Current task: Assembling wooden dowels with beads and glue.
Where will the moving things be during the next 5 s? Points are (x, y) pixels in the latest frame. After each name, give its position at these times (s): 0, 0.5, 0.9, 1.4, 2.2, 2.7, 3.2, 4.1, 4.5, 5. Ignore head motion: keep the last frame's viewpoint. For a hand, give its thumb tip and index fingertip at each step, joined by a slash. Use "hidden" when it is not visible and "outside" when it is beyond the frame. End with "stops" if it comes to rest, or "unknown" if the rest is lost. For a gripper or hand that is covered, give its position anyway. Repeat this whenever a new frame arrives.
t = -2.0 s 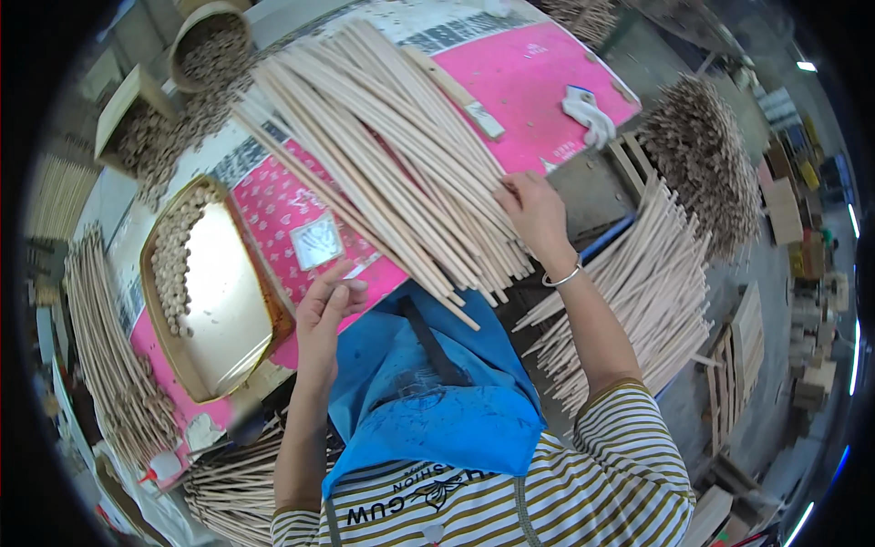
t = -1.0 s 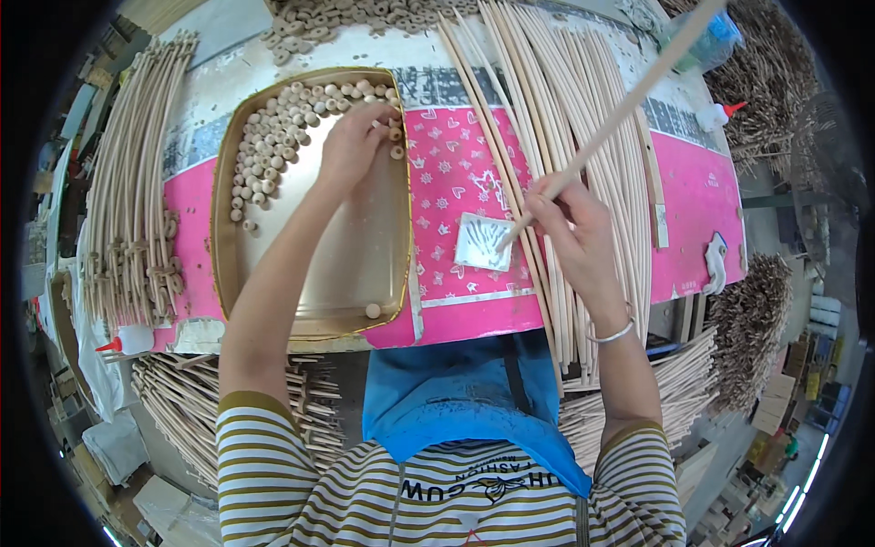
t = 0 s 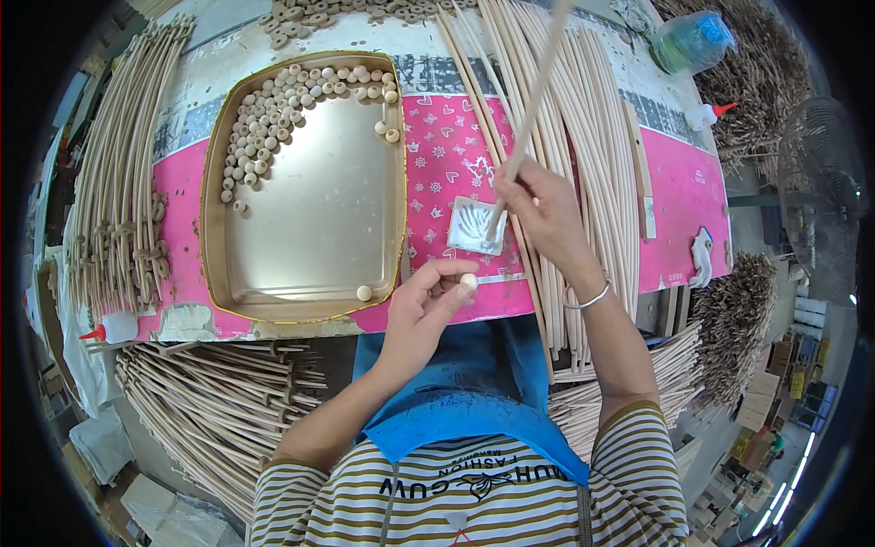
long wooden dowel: (535, 98) (668, 139) (662, 150) (663, 162) (590, 301) (553, 344) (657, 397) (644, 423) (629, 423) hidden
round wooden bead: (468, 282) (465, 240) (473, 248) (470, 258) (421, 215) hidden hidden (700, 394) (697, 401) hidden
left hand: (468, 287)/(474, 273) (462, 240)/(467, 230) (467, 249)/(476, 237) (465, 261)/(476, 247) (450, 219)/(447, 189) (531, 176)/(532, 146) (547, 291)/(548, 255) (572, 261)/(572, 231) (573, 261)/(573, 232) (534, 273)/(540, 244)
right hand: (497, 185)/(500, 183) (602, 168)/(581, 173) (595, 179)/(573, 184) (581, 197)/(562, 199) (627, 327)/(654, 305) (584, 395)/(582, 389) (624, 404)/(625, 410) (598, 444)/(600, 448) (581, 438)/(581, 443) (574, 439)/(573, 446)

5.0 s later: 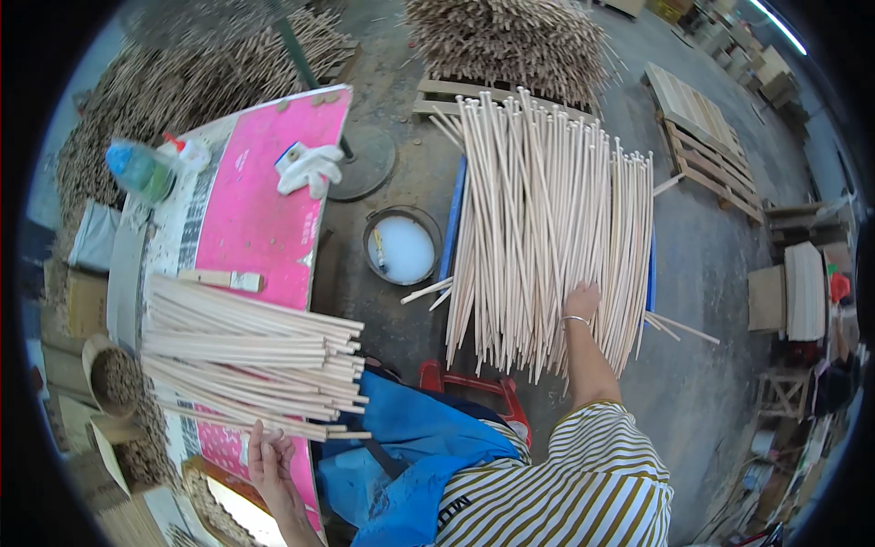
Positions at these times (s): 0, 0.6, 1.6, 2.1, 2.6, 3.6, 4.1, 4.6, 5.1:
long wooden dowel: hidden hidden hidden (149, 367) (161, 394) (185, 427) (179, 404) (161, 397) (170, 382)
small square glue dish: (256, 449) (256, 449) (256, 449) (256, 449) (256, 449) (271, 464) stops
left hand: (264, 445)/(255, 423) (281, 485)/(272, 463) (261, 532)/(249, 517) (230, 472)/(213, 466) (283, 485)/(272, 481) (310, 475)/(297, 473) (298, 482)/(288, 476) stops
right hand: (579, 285)/(591, 283) (299, 398)/(287, 369) (289, 374)/(292, 373) (230, 435)/(232, 427) (224, 448)/(223, 441) (243, 468)/(243, 460) (236, 450)/(240, 445) (226, 454)/(234, 454) (238, 461)/(244, 459)

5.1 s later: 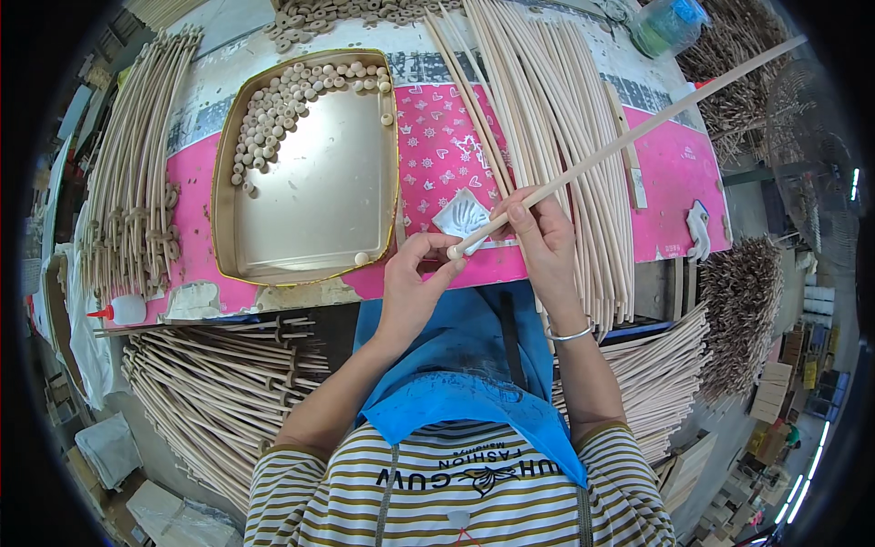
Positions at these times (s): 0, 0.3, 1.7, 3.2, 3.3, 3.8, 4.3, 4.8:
long wooden dowel: (632, 135) (647, 168) (659, 405) hidden hidden hidden hidden hidden
long wooden dowel: hidden hidden hidden (551, 88) (510, 86) (516, 104) (628, 120) (637, 135)
round wooden bead: hidden hidden hidden (424, 204) (447, 262) (445, 241) (461, 236) (462, 248)
left hand: (461, 265)/(456, 247) (462, 265)/(460, 245) (567, 258)/(575, 237) (420, 209)/(422, 190) (445, 265)/(451, 246) (447, 249)/(445, 230) (461, 244)/(461, 227) (464, 255)/(465, 237)
right hand: (516, 204)/(505, 206) (518, 223)/(511, 222) (631, 426)/(635, 425) (469, 180)/(472, 179) (455, 184)/(459, 181) (474, 187)/(478, 186) (534, 176)/(519, 182) (525, 195)/(514, 201)

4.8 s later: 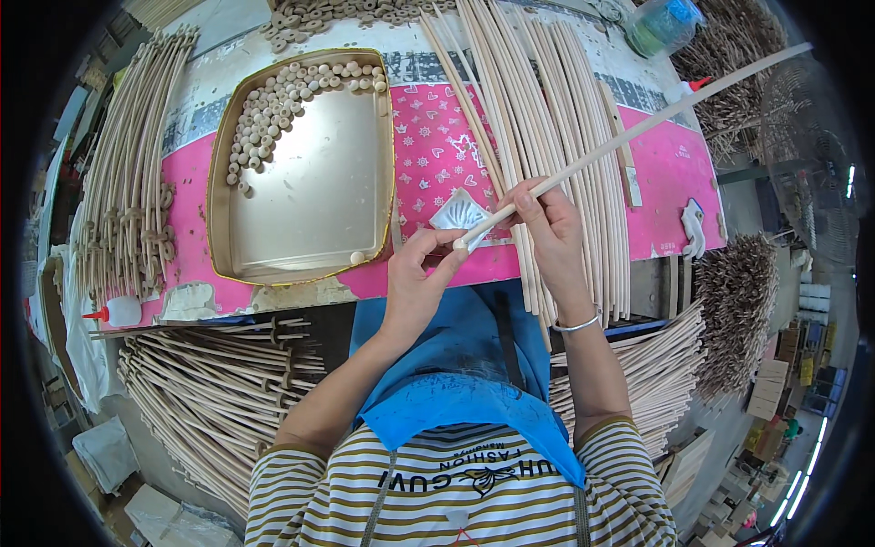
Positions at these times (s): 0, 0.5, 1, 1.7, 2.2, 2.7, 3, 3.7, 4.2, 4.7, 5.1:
long wooden dowel: (633, 133) (643, 237) (570, 283) (654, 382) hidden hidden hidden hidden hidden hidden hidden
long wooden dowel: hidden hidden hidden hidden hidden (613, 114) (589, 102) (597, 115) (600, 97) (602, 75) (603, 101)
round wooden bead: (459, 246) (460, 224) (402, 167) hidden hidden hidden hidden hidden hidden hidden hidden
left hand: (461, 253)/(462, 235) (469, 233)/(472, 214) (422, 171)/(423, 143) (581, 231)/(585, 200) (500, 254)/(508, 235) (463, 260)/(445, 197) (461, 250)/(441, 188) (455, 246)/(451, 194) (335, 139)/(332, 110) (358, 101)/(356, 83) (430, 180)/(437, 160)
right hand: (522, 193)/(511, 198) (548, 222)/(534, 219) (610, 336)/(630, 314) (626, 403)/(623, 404) (594, 261)/(601, 256) (571, 205)/(565, 204) (490, 179)/(492, 176) (508, 192)/(501, 197) (481, 194)/(482, 195) (478, 203)/(479, 204) (498, 185)/(495, 190)

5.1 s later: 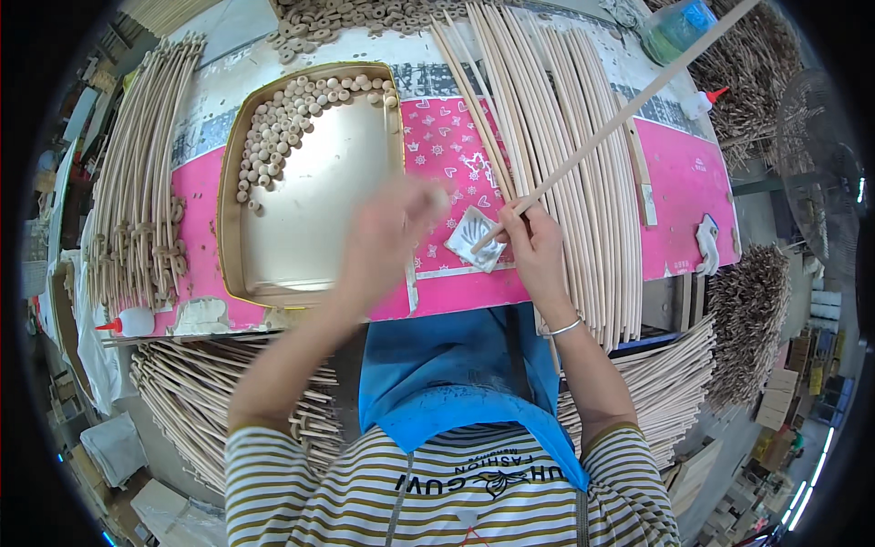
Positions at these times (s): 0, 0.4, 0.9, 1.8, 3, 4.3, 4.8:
long wooden dowel: (615, 120) (628, 162) (640, 192) (666, 240) (557, 317) hidden hidden
round wooden bead: (440, 198) (452, 277) (467, 252) (479, 263) (441, 182) hidden hidden
left hand: (436, 210)/(442, 188) (454, 284)/(451, 269) (467, 263)/(470, 235) (473, 270)/(487, 243) (440, 173)/(472, 164) (360, 192)/(367, 177) (337, 107)/(328, 102)
right hand: (507, 210)/(503, 214) (521, 205)/(511, 211) (569, 208)/(549, 214) (566, 242)/(548, 242) (586, 364)/(587, 357) (609, 267)/(608, 264) (530, 207)/(527, 207)

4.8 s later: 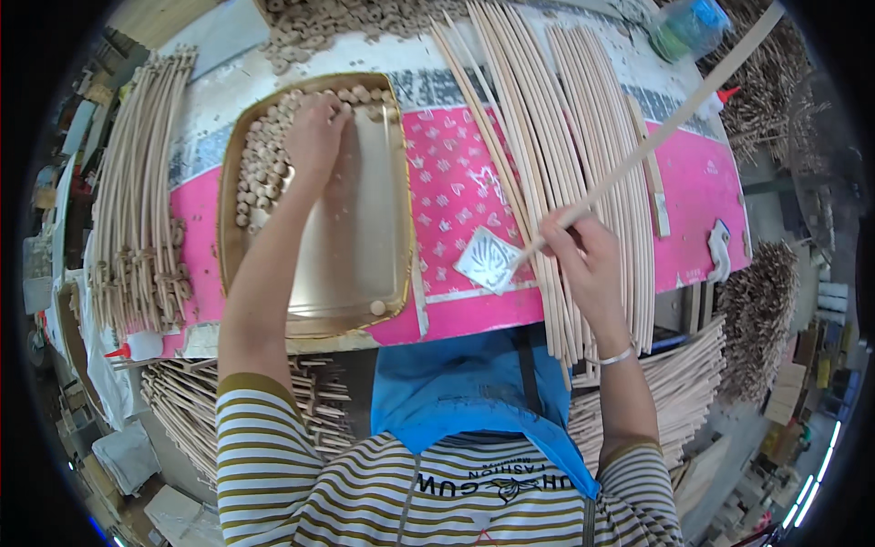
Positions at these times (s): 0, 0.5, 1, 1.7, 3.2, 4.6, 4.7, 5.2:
long wooden dowel: (651, 144) (495, 132) (601, 135) (679, 220) (584, 324) (692, 351) (678, 399) hidden
round wooden bead: hidden (451, 289) (475, 297) (493, 282) (458, 251) (752, 281) hidden hidden
left hand: (345, 118)/(335, 113) (454, 293)/(446, 283) (479, 304)/(471, 296) (497, 294)/(492, 281) (483, 261)/(483, 226) (566, 250)/(565, 193) (565, 287)/(569, 244) (533, 327)/(537, 288)
right hand: (547, 231)/(544, 229) (466, 245)/(477, 241) (525, 220)/(523, 217) (594, 241)/(572, 244) (632, 353)/(651, 334) (650, 401)/(644, 393) (654, 420)/(652, 419) (611, 304)/(617, 297)

